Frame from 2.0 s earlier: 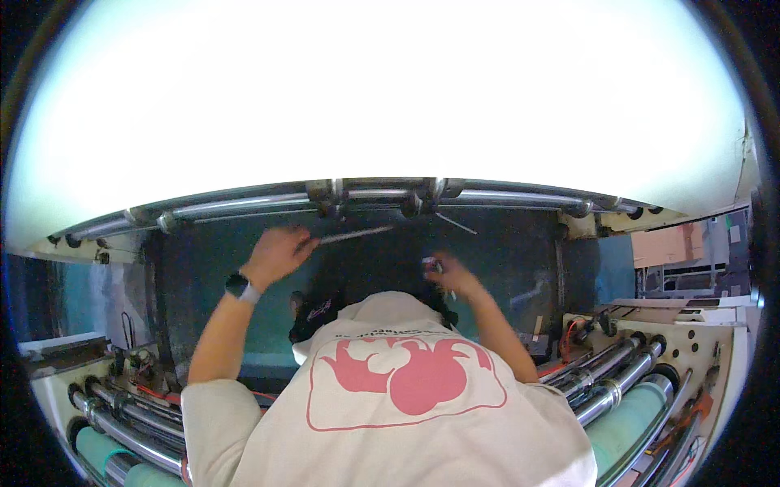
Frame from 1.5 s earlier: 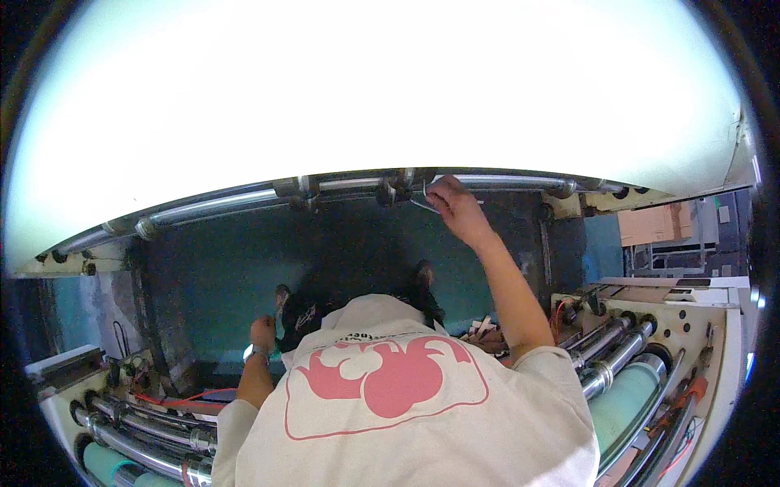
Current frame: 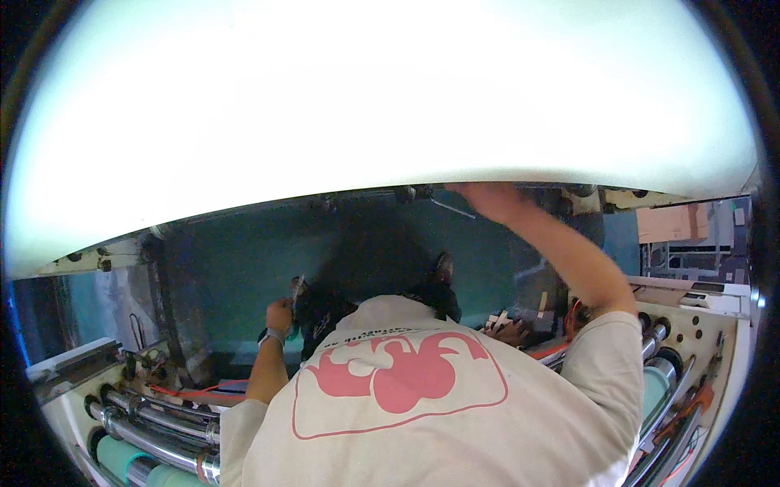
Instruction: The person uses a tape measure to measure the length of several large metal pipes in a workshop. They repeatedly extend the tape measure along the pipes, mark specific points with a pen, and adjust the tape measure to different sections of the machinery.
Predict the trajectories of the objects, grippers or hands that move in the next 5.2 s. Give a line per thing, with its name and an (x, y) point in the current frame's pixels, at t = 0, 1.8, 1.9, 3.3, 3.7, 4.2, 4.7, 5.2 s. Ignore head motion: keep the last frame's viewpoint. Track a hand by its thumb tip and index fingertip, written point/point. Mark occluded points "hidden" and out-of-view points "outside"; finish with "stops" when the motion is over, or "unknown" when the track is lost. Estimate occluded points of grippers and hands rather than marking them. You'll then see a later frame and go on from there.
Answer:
tape measure: hidden (349, 339) (345, 341) (385, 336) (367, 337) (332, 356) (339, 364) (338, 368)
metal hex key: (452, 208) (415, 264) (401, 264) hidden (291, 343) (219, 424) (232, 429) (228, 423)
left hand: (292, 301)/(289, 306) (348, 351)/(349, 351) (344, 350)/(346, 350) (393, 349)/(396, 349) (374, 349)/(378, 350) (338, 368)/(346, 370) (346, 373)/(355, 372) (351, 379)/(355, 376)
right hand: (449, 183)/(448, 163) (419, 264)/(424, 260) (404, 261)/(409, 260) (359, 412)/(362, 412) (288, 346)/(290, 346) (211, 424)/(218, 427) (208, 418)/(213, 425) (208, 416)/(212, 423)

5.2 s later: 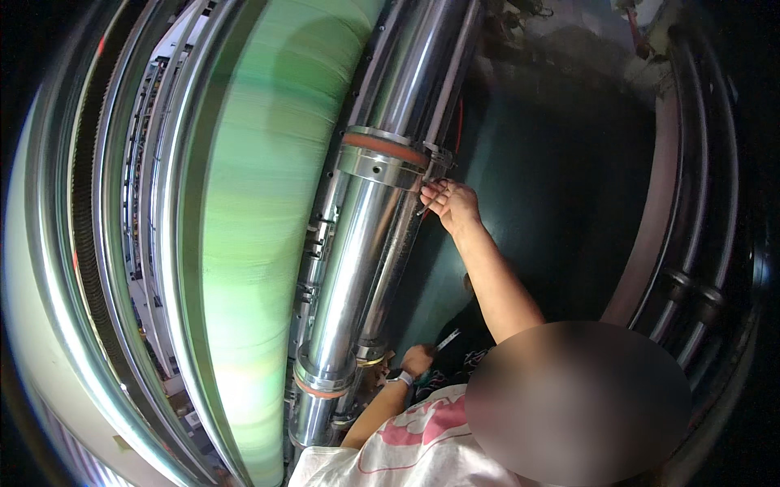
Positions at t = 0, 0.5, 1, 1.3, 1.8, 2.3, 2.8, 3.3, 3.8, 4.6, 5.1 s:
tape measure: (445, 341) hidden hidden hidden (414, 364) (411, 358) (423, 367) (424, 363) (431, 371) (419, 368) (417, 357)
metal hex key: (430, 201) (444, 204) (435, 203) (450, 205) (449, 198) (432, 199) (441, 193) (442, 197) (442, 202) (456, 176) (435, 212)
small steel shaft collar: (438, 164) (438, 164) (438, 164) (438, 164) (438, 164) (438, 164) (438, 164) (438, 164) (438, 164) (435, 166) (417, 204)
left hand: (432, 354)/(431, 351) (413, 352)/(414, 350) (425, 356)/(422, 356) (452, 328)/(451, 330) (416, 376)/(418, 379) (412, 370)/(419, 376) (423, 378)/(428, 384) (426, 375)/(433, 381) (430, 381)/(436, 386) (420, 373)/(424, 377) (417, 368)/(423, 375)
right hand: (449, 179)/(438, 181) (452, 178)/(447, 184) (452, 182)/(442, 189) (453, 185)/(448, 197) (452, 174)/(451, 182) (449, 173)/(443, 185) (453, 171)/(444, 182) (454, 173)/(445, 183) (450, 172)/(448, 184) (451, 185)/(450, 183) (434, 221)/(438, 219)

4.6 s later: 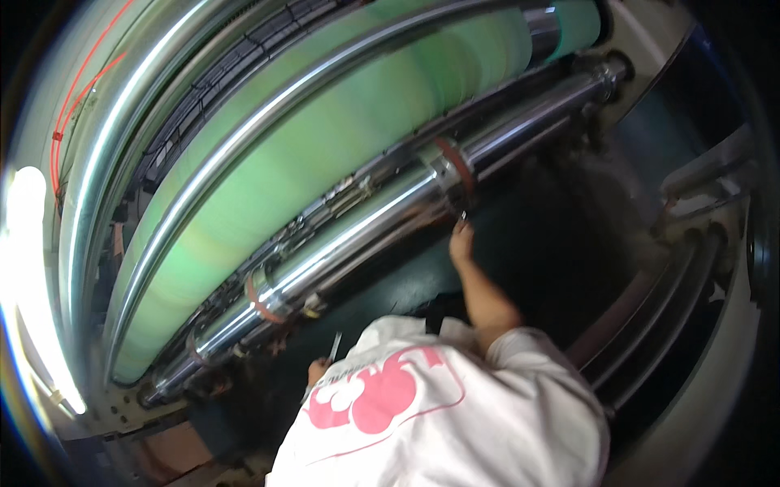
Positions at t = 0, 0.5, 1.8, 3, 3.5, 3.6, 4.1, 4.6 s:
tape measure: (334, 348) (341, 336) (380, 258) (352, 280) (350, 281) (349, 282) (352, 279) (354, 276)
metal hex key: (463, 219) (433, 233) (407, 238) (412, 276) (403, 276) (403, 277) (405, 261) (410, 260)
small steel shaft collar: (459, 201) (432, 217) (377, 253) (378, 251) (380, 250) (378, 251) (385, 245) (389, 242)
left hand: (333, 353)/(333, 359) (337, 346)/(338, 355) (364, 273)/(360, 274) (315, 309)/(314, 307) (308, 313)/(309, 309) stops
right hand: (456, 223)/(454, 221) (429, 238)/(430, 240) (400, 241)/(408, 249) (407, 246)/(405, 257) (405, 247)/(399, 257) (402, 248)/(400, 257) (412, 241)/(405, 249) (414, 239)/(410, 246)

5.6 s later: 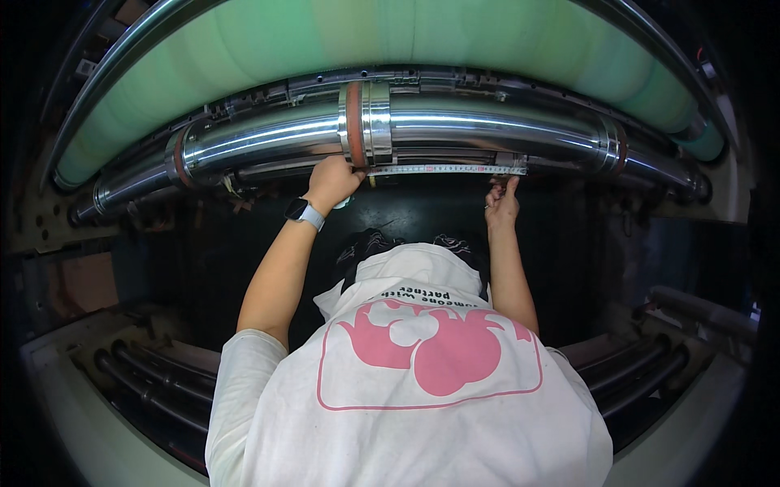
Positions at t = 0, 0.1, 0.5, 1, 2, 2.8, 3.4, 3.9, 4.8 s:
tape measure: (436, 169) (438, 171) (438, 170) (438, 169) (438, 170) (439, 169) (438, 169) (440, 170) (323, 304)
metal hex key: (494, 195) (492, 195) (493, 194) (495, 193) (540, 183) (540, 172) (533, 196) (524, 209) (507, 190)
right hand: (518, 177)/(501, 179) (517, 179)/(500, 180) (518, 179)/(501, 179) (518, 176)/(501, 179) (531, 183)/(528, 188) (534, 174)/(530, 179) (534, 195)/(527, 202) (532, 193)/(524, 197) (515, 192)/(515, 192)

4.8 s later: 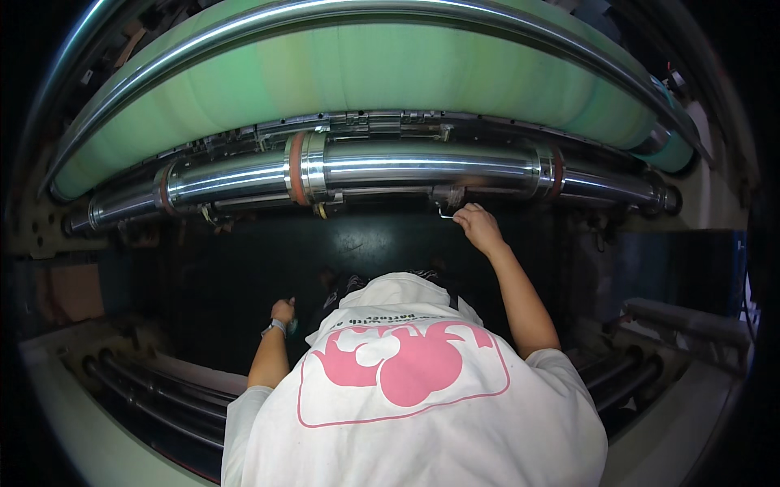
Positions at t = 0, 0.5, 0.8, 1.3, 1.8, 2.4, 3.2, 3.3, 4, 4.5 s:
tape measure: (291, 321) (297, 298) (288, 299) (284, 292) (278, 298) (272, 317) (280, 307) (284, 303) (304, 284) (297, 294)
metal hex key: (450, 217) (452, 210) (450, 208) (445, 210) (421, 219) (415, 218) (418, 220) (396, 236) (497, 183) (518, 171)
left hand: (294, 296)/(291, 304) (304, 273)/(301, 279) (297, 275)/(292, 281) (297, 271)/(290, 275) (291, 277)/(284, 281) (281, 298)/(277, 304) (291, 288)/(286, 293) (294, 284)/(290, 290) (311, 282)/(304, 286) (304, 288)/(298, 292)
right hand: (456, 219)/(458, 218) (453, 211)/(461, 209) (449, 211)/(461, 208) (446, 213)/(456, 216) (428, 214)/(403, 223) (424, 208)/(401, 215) (402, 219)/(390, 229) (399, 223)/(387, 232) (521, 167)/(501, 175) (537, 168)/(518, 170)

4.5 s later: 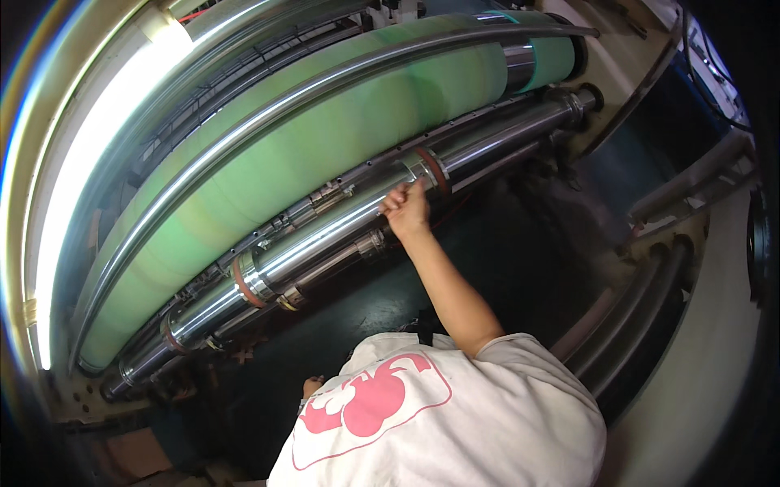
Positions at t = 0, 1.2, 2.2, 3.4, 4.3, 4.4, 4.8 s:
tape measure: (319, 381) (324, 365) (333, 335) (341, 260) (346, 328) (349, 327) (352, 342)
metal hex key: (405, 191) (440, 201) hidden hidden (372, 220) (373, 231) (370, 233)
large steel collar with orange ring: (428, 174) (428, 174) (367, 206) (355, 218) stops
left hand: (322, 374)/(320, 379) (325, 359)/(324, 365) (340, 295)/(336, 303) (360, 237)/(340, 207) (354, 304)/(338, 285) (359, 310)/(348, 298) (359, 319)/(349, 310)
right hand: (421, 176)/(403, 191) (446, 199)/(456, 198) (363, 183)/(366, 180) (343, 192)/(346, 189) (391, 213)/(393, 213) (381, 227)/(386, 224) (377, 229)/(382, 222)

